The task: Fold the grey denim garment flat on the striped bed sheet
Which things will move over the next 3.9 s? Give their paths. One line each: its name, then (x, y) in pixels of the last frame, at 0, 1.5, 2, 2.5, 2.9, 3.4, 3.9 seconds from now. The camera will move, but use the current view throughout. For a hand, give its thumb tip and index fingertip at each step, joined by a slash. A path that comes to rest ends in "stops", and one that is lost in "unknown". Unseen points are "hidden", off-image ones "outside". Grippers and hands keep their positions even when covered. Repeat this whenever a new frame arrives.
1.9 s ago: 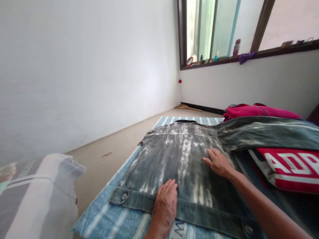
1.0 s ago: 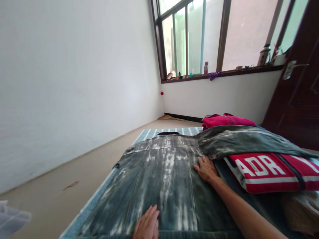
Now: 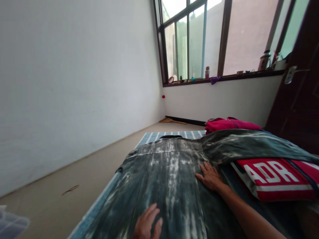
left hand: (155, 215)/(155, 205) (156, 171)/(150, 166) (160, 165)/(156, 161) (157, 160)/(154, 157) (157, 154)/(154, 154) (159, 152)/(155, 151) (156, 148)/(152, 147)
right hand: (197, 174)/(201, 165) (198, 177)/(201, 167) (197, 177)/(200, 168) (197, 178)/(200, 168) (196, 179)/(200, 169) (199, 180)/(201, 170) (200, 181)/(202, 170)

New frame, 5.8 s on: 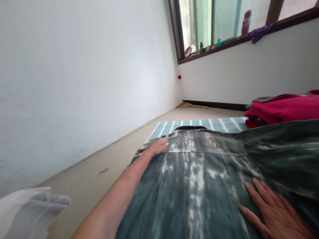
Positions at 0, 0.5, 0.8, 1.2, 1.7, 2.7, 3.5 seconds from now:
grey denim jacket: (192, 199) (193, 197) (194, 189) stops
left hand: (169, 144)/(167, 141) (172, 143)/(171, 141) (174, 142)/(171, 138) (173, 141)/(172, 139) (174, 139)/(171, 138) (233, 147)/(222, 140) (234, 138)/(224, 133)
right hand: (247, 212)/(243, 192) (247, 209)/(245, 189) (247, 210)/(246, 189) (248, 213)/(244, 191) (240, 204)/(243, 183) (233, 195)/(236, 175) (234, 193)/(238, 174)

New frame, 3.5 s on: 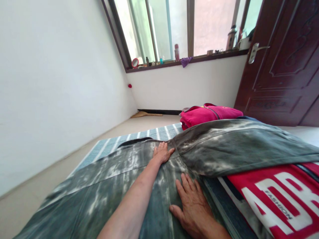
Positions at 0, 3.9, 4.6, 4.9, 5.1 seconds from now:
grey denim jacket: (137, 202) outside outside outside outside
right hand: (169, 206)/(175, 182) outside (173, 218)/(174, 220) (170, 201)/(175, 195) (164, 198)/(170, 196)

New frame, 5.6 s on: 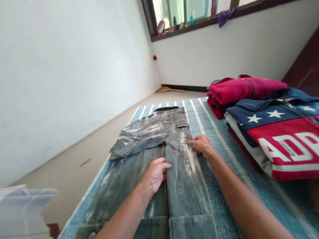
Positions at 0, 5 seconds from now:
right hand: (189, 144)/(192, 145) (179, 108)/(180, 109)

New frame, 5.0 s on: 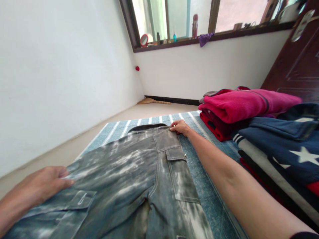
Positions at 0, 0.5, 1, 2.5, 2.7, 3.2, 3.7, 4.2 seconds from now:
grey denim jacket: (127, 202) (131, 203) (131, 209) outside outside outside (119, 232) (119, 232)
right hand: (169, 127)/(170, 128) (171, 130)/(174, 123) (180, 150)/(178, 142) unknown

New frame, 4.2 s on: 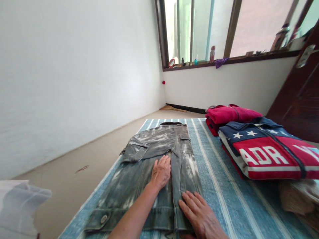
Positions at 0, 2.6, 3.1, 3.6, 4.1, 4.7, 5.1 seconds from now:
left hand: (169, 167)/(172, 162) (176, 140)/(173, 141) (173, 140)/(174, 136) (174, 140)/(174, 136) (172, 168)/(175, 160) (171, 185)/(175, 174) (175, 167)/(174, 166)

